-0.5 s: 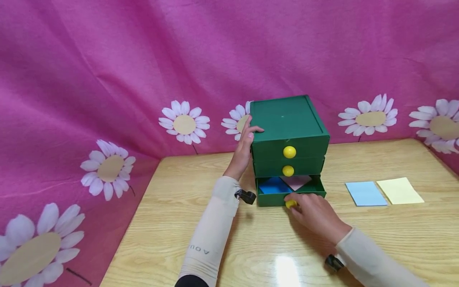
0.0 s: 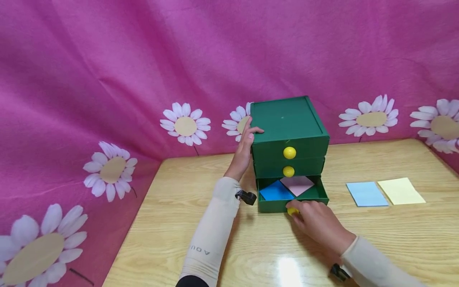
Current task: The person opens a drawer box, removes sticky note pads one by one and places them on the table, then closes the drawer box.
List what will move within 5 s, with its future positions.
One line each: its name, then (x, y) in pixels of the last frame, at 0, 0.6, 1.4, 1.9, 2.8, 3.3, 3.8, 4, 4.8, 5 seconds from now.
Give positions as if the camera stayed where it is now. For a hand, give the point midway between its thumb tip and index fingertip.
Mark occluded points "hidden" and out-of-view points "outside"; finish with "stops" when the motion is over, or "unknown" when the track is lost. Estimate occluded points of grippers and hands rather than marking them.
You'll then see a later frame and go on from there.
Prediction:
green drawer with yellow knob: (291, 195) (293, 198) (293, 202) (295, 205) stops
pink sticky note pad: (297, 184) (299, 188) (300, 194) (302, 198) (302, 202) stops
dark blue sticky note pad: (277, 192) (278, 198) (279, 205) (280, 210) (280, 214) stops
right hand: (289, 210) (290, 216) (292, 226) (295, 232) (295, 239) (298, 238) (303, 213) (303, 208) stops

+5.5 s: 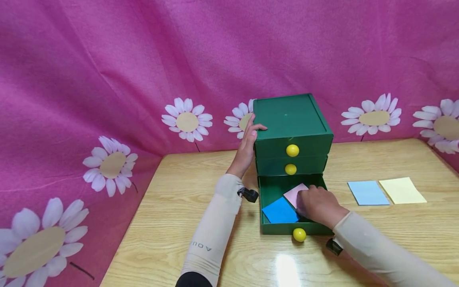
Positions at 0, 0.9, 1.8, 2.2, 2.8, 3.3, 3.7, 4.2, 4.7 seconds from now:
pink sticky note pad: (301, 199) (301, 199) (301, 198) (301, 195) (301, 192) (307, 191) (315, 193) (337, 192) (356, 193)
right hand: (300, 203) (298, 204) (297, 204) (297, 201) (300, 200) (308, 200) (316, 201) (336, 195) (351, 196)

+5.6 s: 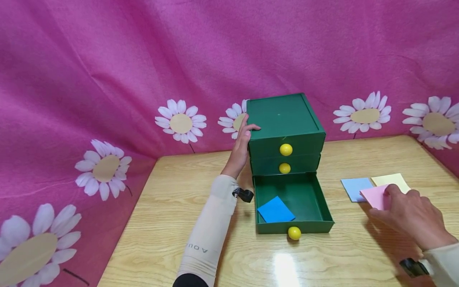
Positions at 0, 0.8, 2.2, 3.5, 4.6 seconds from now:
pink sticky note pad: (379, 197) (399, 206) (411, 213) (416, 215) (416, 215)
right hand: (375, 202) (393, 209) (403, 214) (388, 203) (341, 190)

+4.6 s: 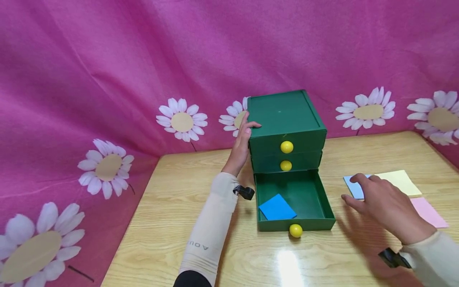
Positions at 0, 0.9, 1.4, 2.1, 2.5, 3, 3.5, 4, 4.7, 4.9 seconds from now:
right hand: (343, 188) (310, 192) (295, 197) (281, 206) (277, 208) (276, 208) (275, 208) (277, 209) (276, 202) (277, 200)

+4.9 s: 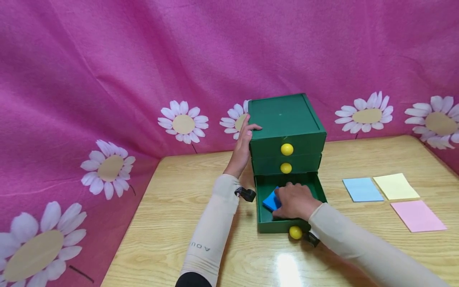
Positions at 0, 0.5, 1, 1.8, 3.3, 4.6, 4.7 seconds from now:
dark blue sticky note pad: (276, 201) (278, 198) (283, 192) (291, 191) (322, 188) (348, 198) (349, 199)
right hand: (277, 202) (281, 202) (285, 201) (292, 194) (322, 191) (347, 203) (348, 204)

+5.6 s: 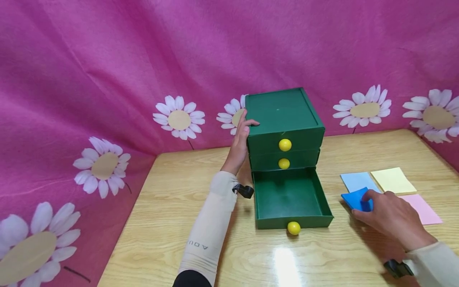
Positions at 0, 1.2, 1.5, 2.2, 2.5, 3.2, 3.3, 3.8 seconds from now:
dark blue sticky note pad: (359, 200) (371, 211) stops
right hand: (355, 205) (362, 210) (363, 210) (367, 211) (367, 211) (357, 203) (354, 202) (341, 198)

